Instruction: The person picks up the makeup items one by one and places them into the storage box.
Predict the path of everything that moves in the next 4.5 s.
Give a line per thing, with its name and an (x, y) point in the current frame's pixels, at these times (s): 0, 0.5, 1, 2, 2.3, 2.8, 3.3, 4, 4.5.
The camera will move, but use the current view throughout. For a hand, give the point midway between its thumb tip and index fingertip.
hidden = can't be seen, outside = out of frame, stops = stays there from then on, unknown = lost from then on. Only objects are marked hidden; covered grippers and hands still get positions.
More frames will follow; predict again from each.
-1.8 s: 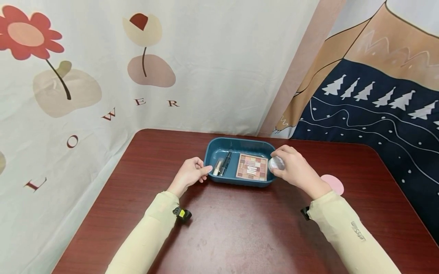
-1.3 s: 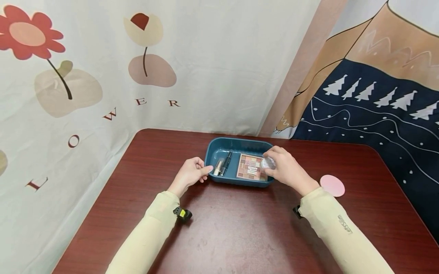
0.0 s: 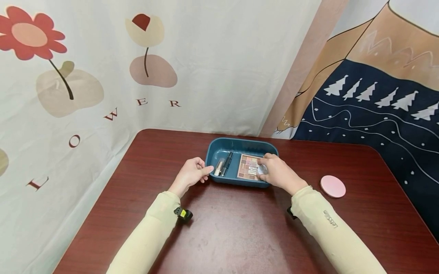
right hand: (252, 170) (253, 171) (256, 170) (287, 167) (295, 169) (308, 173) (318, 176) (320, 181) (322, 184)

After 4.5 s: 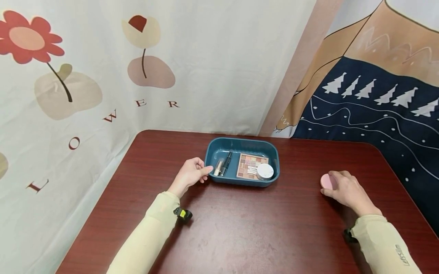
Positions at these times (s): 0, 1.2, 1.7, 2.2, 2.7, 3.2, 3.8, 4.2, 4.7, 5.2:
round pink compact: (331, 182) (323, 179) (316, 175) (306, 171) (299, 168) (293, 166) (288, 164) (282, 163) (273, 160) (262, 160)
right hand: (321, 183) (314, 179) (306, 174) (297, 171) (290, 167) (285, 166) (279, 164) (274, 162) (265, 161) (254, 162)

